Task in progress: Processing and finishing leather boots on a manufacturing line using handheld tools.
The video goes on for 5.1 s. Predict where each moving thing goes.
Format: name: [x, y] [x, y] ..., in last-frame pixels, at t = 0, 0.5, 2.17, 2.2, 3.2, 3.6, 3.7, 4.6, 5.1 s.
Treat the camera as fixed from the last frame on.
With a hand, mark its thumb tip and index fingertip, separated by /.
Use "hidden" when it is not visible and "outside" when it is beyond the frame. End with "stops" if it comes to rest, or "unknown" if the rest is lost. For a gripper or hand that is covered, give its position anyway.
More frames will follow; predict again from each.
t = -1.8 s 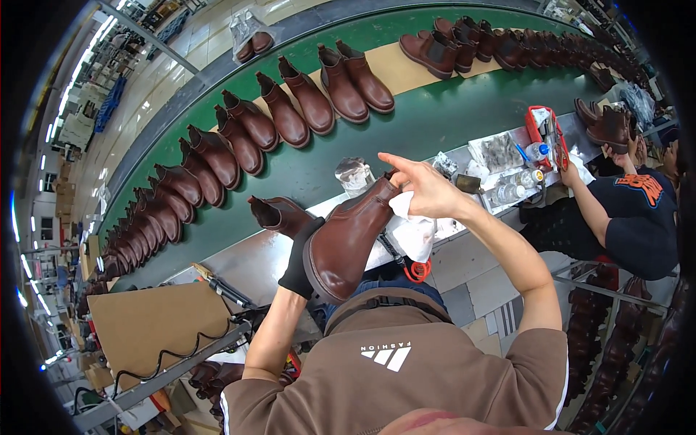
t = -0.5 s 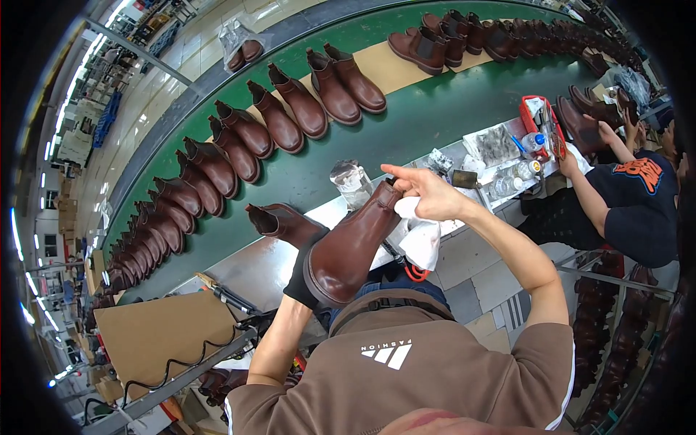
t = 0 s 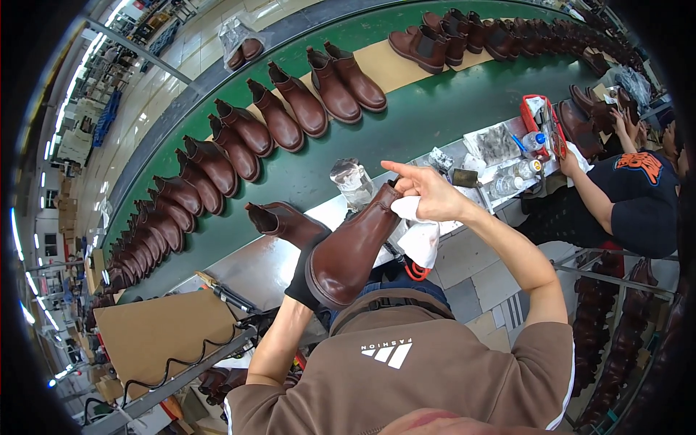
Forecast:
brown leather ankle boot: [351, 246] [353, 250] [357, 246] [357, 245] [347, 245] [348, 241] [343, 236] [325, 204] [331, 192]
white wiping cloth: [418, 233] [417, 232] [407, 227] [406, 227] [408, 227] [408, 224] [428, 208] [475, 169] [475, 169]
spray gun with wrapped cup: [355, 188] [355, 188] [355, 188] [355, 188] [355, 188] [355, 188] [355, 188] [376, 191] [383, 166]
left hand: [338, 240]/[351, 235] [340, 244]/[352, 237] [332, 237]/[350, 229] [330, 236]/[348, 227] [340, 246]/[351, 238] [338, 243]/[350, 235] [337, 244]/[347, 236] [306, 215]/[318, 204] [308, 203]/[324, 189]
right hand: [399, 209]/[381, 167] [398, 211]/[380, 165] [390, 201]/[383, 171] [390, 198]/[384, 171] [389, 199]/[375, 188] [403, 184]/[385, 173] [440, 167]/[421, 151] [381, 228]/[382, 217] [387, 228]/[395, 202]

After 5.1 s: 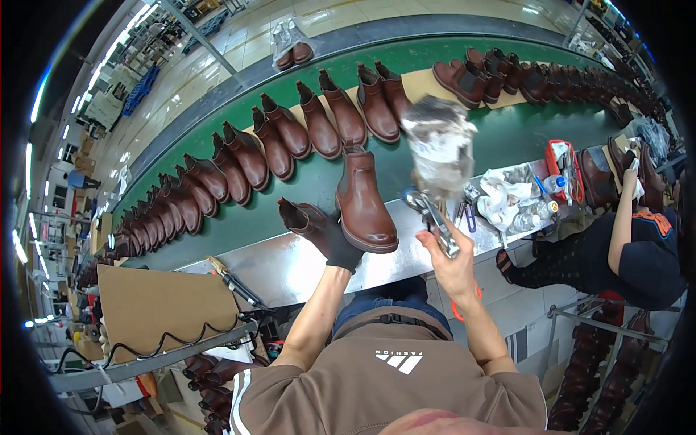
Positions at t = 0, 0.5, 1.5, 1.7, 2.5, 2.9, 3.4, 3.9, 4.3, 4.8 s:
brown leather ankle boot: [363, 203] [356, 205] [272, 238] hidden hidden hidden hidden [224, 285] [229, 290] [244, 231]
brown leather ankle boot: [307, 223] [307, 223] [307, 223] [307, 223] [323, 221] [308, 193] [308, 222] [252, 268] [211, 316] [234, 227]
spray gun with wrapped cup: [437, 179] [440, 184] [399, 194] [392, 197] [393, 196] [393, 196] [393, 196] [393, 196] [393, 196] [388, 199]
left hand: [339, 210]/[357, 199] [336, 212]/[352, 202] [252, 244]/[266, 226] unknown
right hand: [418, 241]/[428, 219] [418, 245]/[427, 225] [397, 227]/[408, 230] [389, 233]/[414, 210] [320, 234]/[323, 237] [331, 214]/[339, 209] [349, 228]/[355, 209] [346, 234]/[350, 205] [420, 224]/[419, 213] [402, 221]/[406, 225]

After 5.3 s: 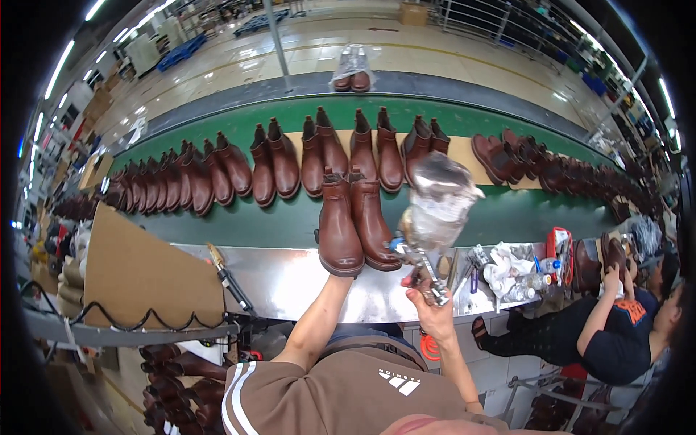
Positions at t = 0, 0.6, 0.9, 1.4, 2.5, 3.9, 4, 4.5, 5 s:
brown leather ankle boot: [338, 226] [354, 224] [347, 222] [350, 229] [342, 230] [340, 229] [336, 230] [333, 234] [320, 225]
brown leather ankle boot: [373, 224] [384, 217] [382, 222] [384, 226] [379, 227] [375, 234] [371, 230] [369, 232] [354, 217]
spray gun with wrapped cup: [430, 226] [412, 205] [432, 222] [416, 209] [454, 218] [431, 228] [418, 229] [413, 220] [400, 245]
left hand: [345, 201]/[353, 190] [378, 210]/[375, 197] [372, 210]/[367, 194] [357, 217]/[361, 211] [351, 222]/[357, 215] [347, 213]/[353, 206] [345, 216]/[351, 209] [348, 227]/[353, 219] [336, 217]/[341, 210]
right hand: [406, 293]/[410, 272] [397, 273]/[406, 253] [408, 288]/[415, 280] [401, 276]/[411, 264] [423, 268]/[428, 261] [403, 292]/[417, 269] [400, 292]/[410, 274] [394, 288]/[406, 265] [392, 310]/[397, 293]

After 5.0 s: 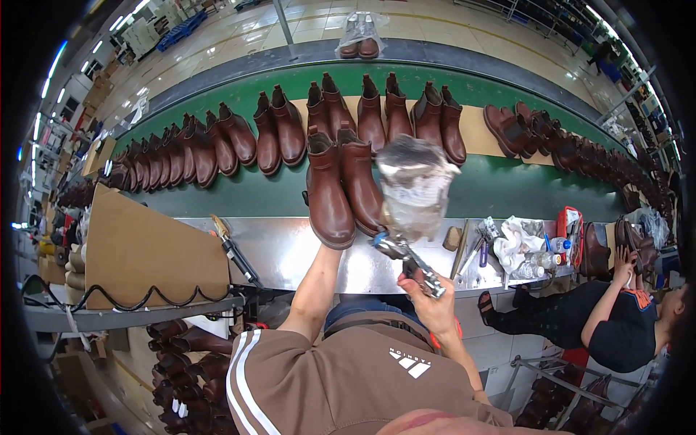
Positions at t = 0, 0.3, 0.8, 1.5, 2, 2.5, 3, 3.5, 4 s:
brown leather ankle boot: [327, 194] [327, 192] [324, 201] [320, 210] [391, 161] [480, 155] [476, 140] stops
brown leather ankle boot: [362, 185] [362, 183] [360, 192] [357, 204] [439, 171] [512, 159] [490, 146] [497, 139] [497, 139]
spray gun with wrapped cup: [410, 214] [421, 208] [430, 201] [414, 229] [421, 230] stops
brown leather ankle boot: [506, 132] [506, 132] [506, 132] [506, 132] [506, 132] [506, 132] [506, 132] [504, 123] [527, 149]
brown leather ankle boot: hidden hidden hidden hidden [520, 125] [520, 125] [520, 125] [518, 121] [542, 164]
left hand: [344, 185]/[349, 178] [345, 183]/[350, 175] [349, 195]/[355, 186] [368, 212]/[379, 202] [426, 185]/[434, 178] [469, 139]/[479, 143] [422, 157]/[434, 172] [326, 180]/[337, 193] [336, 242]/[339, 242]
right hand: [400, 282]/[406, 264] [401, 273]/[411, 253] [414, 260]/[420, 267] [414, 264]/[426, 264] [496, 193]/[446, 184] [538, 165]/[505, 167] [515, 149]/[496, 158] [506, 134]/[515, 133] [544, 148]/[547, 141]

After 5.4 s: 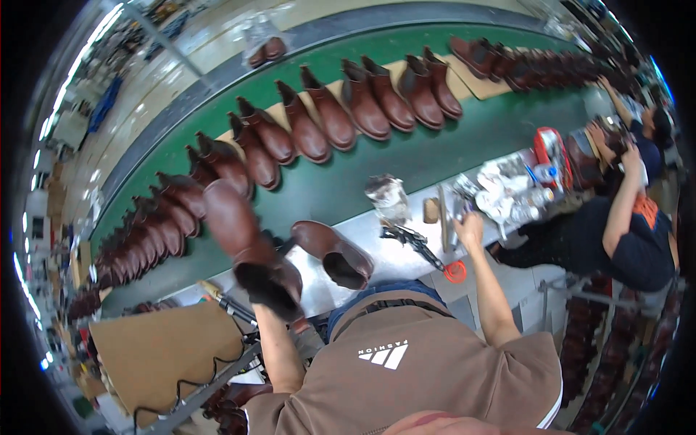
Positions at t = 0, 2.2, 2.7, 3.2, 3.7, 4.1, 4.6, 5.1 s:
brown leather ankle boot: [250, 248] [306, 245] [303, 243] [299, 241] [269, 247] [270, 240] [279, 253] [327, 242]
brown leather ankle boot: [333, 253] [333, 253] [333, 253] [333, 253] [333, 253] [333, 253] [323, 254] [334, 235]
brown wax repair stick: hidden [359, 249] [359, 245] [373, 234] [359, 217] hidden hidden hidden
left hand: [259, 245]/[262, 234] [289, 233]/[308, 229] unknown
right hand: [459, 221]/[471, 219] [390, 253]/[377, 246] [391, 251]/[377, 243] [401, 243]/[391, 232] [381, 237]/[375, 222] [488, 215]/[497, 205] [349, 244]/[344, 235] [371, 255]/[357, 230]

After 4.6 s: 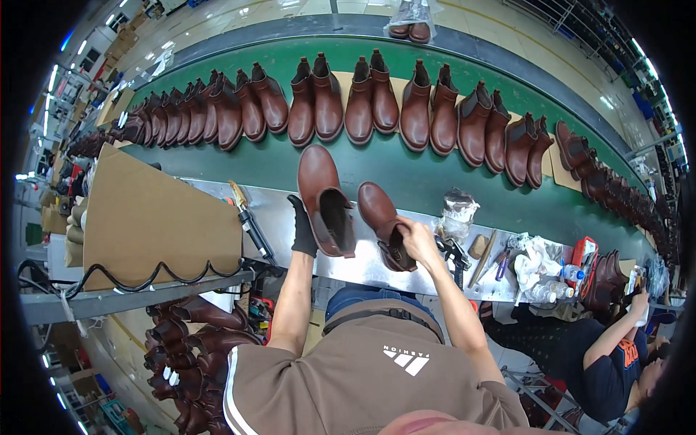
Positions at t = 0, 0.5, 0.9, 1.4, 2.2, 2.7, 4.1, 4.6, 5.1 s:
brown leather ankle boot: [325, 202] [365, 218] [362, 224] [373, 221] [382, 229] [358, 230] [262, 293] [282, 264] [293, 270]
brown leather ankle boot: [385, 225] [395, 213] [394, 221] [406, 220] [417, 221] [402, 226] stops
black-handled heating tool with brass tip: [250, 221] [250, 221] [250, 221] [250, 221] [250, 221] [250, 221] [250, 212] [273, 239] [292, 237]
left hand: [288, 202]/[315, 190] [353, 195]/[367, 193] [365, 181]/[377, 179] [368, 185]/[373, 177] [378, 216]/[378, 195] [338, 211]/[349, 208] [249, 287]/[241, 270] [264, 250]/[266, 236] [276, 249]/[278, 233]
right hand: [397, 230]/[395, 220] [412, 251]/[415, 222] [433, 276]/[465, 259] [439, 259]/[443, 258] [437, 247]/[441, 251] [482, 272]/[487, 268] [265, 233]/[276, 228] [313, 271]/[324, 259] [327, 270]/[346, 257]

